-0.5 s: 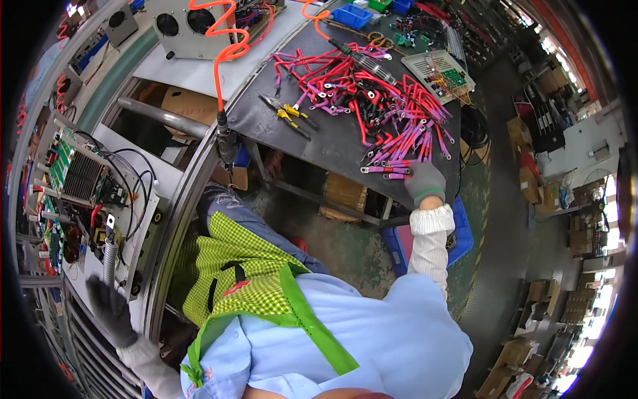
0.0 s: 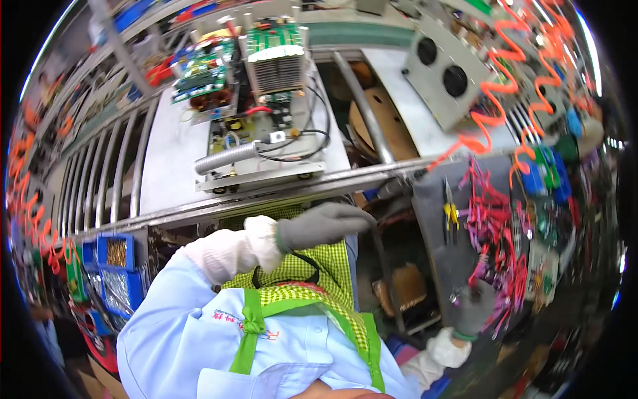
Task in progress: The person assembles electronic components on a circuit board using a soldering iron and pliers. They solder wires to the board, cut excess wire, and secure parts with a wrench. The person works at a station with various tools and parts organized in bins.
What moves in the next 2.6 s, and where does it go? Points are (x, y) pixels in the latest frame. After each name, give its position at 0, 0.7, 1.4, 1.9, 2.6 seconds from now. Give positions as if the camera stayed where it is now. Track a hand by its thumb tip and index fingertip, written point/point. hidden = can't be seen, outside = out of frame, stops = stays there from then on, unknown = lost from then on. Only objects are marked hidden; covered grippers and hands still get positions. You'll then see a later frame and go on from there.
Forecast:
purple sleeved cable with metal ring terminals: (477, 276) (253, 89) (255, 91) (255, 94) (257, 87)
left hand: (361, 226)/(367, 223) (255, 82)/(262, 96) (258, 86)/(262, 97) (262, 89)/(262, 105) (267, 84)/(265, 95)
right hand: (463, 289)/(469, 283) (320, 119)/(315, 115) (293, 110)/(289, 105) (283, 120)/(285, 115) (281, 115)/(282, 109)

